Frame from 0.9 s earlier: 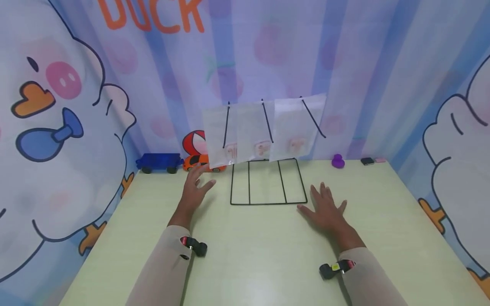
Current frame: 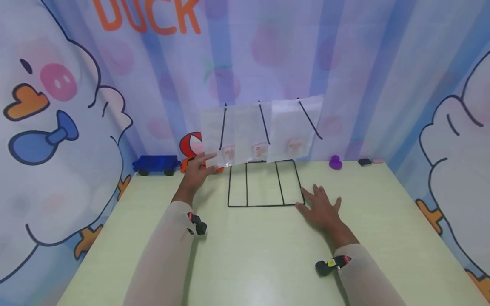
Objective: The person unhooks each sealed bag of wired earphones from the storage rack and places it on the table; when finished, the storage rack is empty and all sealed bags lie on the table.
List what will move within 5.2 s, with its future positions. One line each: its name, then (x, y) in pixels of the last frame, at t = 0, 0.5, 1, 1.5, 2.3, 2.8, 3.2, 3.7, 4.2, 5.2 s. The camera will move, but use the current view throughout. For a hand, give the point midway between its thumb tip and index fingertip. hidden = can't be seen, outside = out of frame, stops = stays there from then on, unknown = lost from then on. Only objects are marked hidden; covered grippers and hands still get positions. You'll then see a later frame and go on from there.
white sealed bag of earphones: (218, 138) (220, 139) (220, 140) (219, 143) (217, 152) (216, 159) (215, 166) (215, 172) (216, 179) (215, 193)
left hand: (218, 158) (223, 154) (224, 152) (221, 151) (215, 156) (211, 164) (210, 169) (209, 175) (210, 182) (210, 198)

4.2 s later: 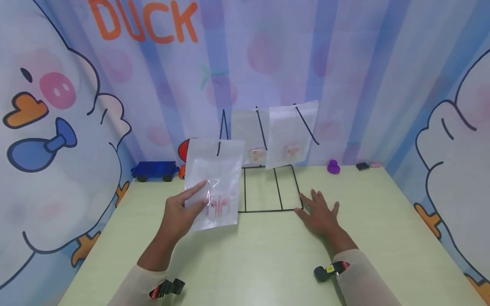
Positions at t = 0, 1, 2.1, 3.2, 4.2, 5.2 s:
white sealed bag of earphones: hidden hidden (204, 201) (202, 205) (203, 209) (205, 212)
left hand: (208, 187) (208, 203) (193, 201) (196, 203) (194, 208) (198, 201)

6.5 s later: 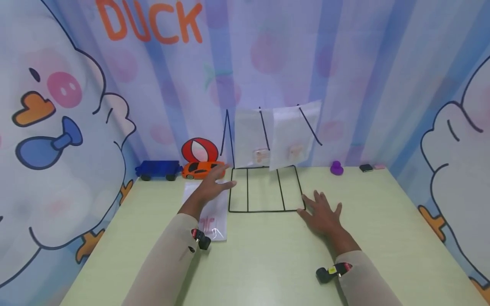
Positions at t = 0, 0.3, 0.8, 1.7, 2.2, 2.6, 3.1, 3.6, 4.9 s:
white sealed bag of earphones: (253, 138) (253, 138) (253, 138) (255, 139) (255, 139) (255, 141) (254, 146) (254, 151) (254, 161)
left hand: (235, 172) (240, 170) (243, 163) (254, 162) (256, 162) (252, 163) (251, 167) (249, 170) (244, 182)

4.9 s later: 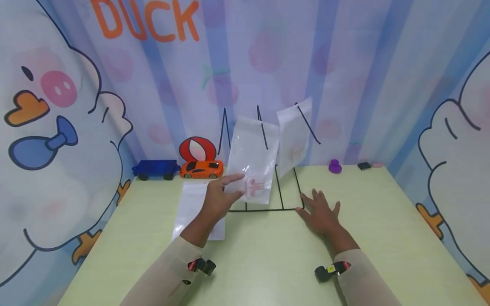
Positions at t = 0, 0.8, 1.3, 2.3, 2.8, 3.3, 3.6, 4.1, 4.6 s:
white sealed bag of earphones: (252, 161) (254, 165) (256, 170) (259, 185) (260, 189) (258, 190) (254, 196) (243, 202) (227, 203)
left hand: (243, 181) (247, 188) (244, 191) (247, 207) (247, 212) (245, 212) (241, 215) (231, 215) (217, 215)

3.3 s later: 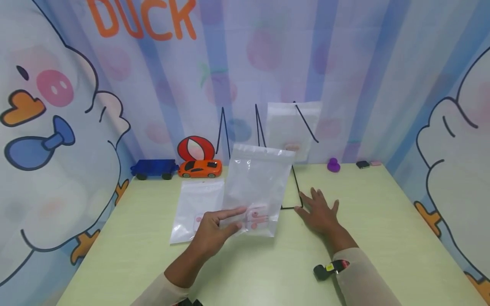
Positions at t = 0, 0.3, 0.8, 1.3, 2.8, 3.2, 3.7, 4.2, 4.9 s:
white sealed bag of earphones: (256, 190) (252, 195) (242, 202) (225, 203) (179, 201) (167, 204) (162, 208) (163, 212) (162, 214)
left hand: (243, 212) (239, 214) (229, 214) (216, 214) (175, 209) (164, 210) (159, 212) (160, 215) (157, 219)

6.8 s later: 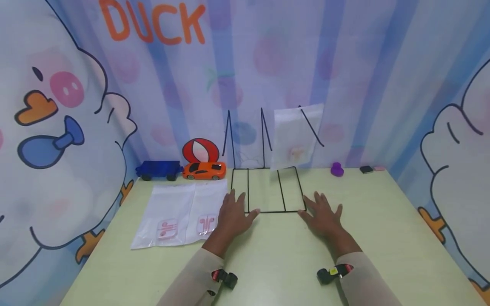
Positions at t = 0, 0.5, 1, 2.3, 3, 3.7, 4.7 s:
white sealed bag of earphones: (296, 137) (296, 137) (296, 137) (296, 137) (294, 136) (298, 140) (311, 156)
right hand: (296, 199) (297, 198) (297, 199) (302, 158) (293, 160) (295, 162) (315, 172)

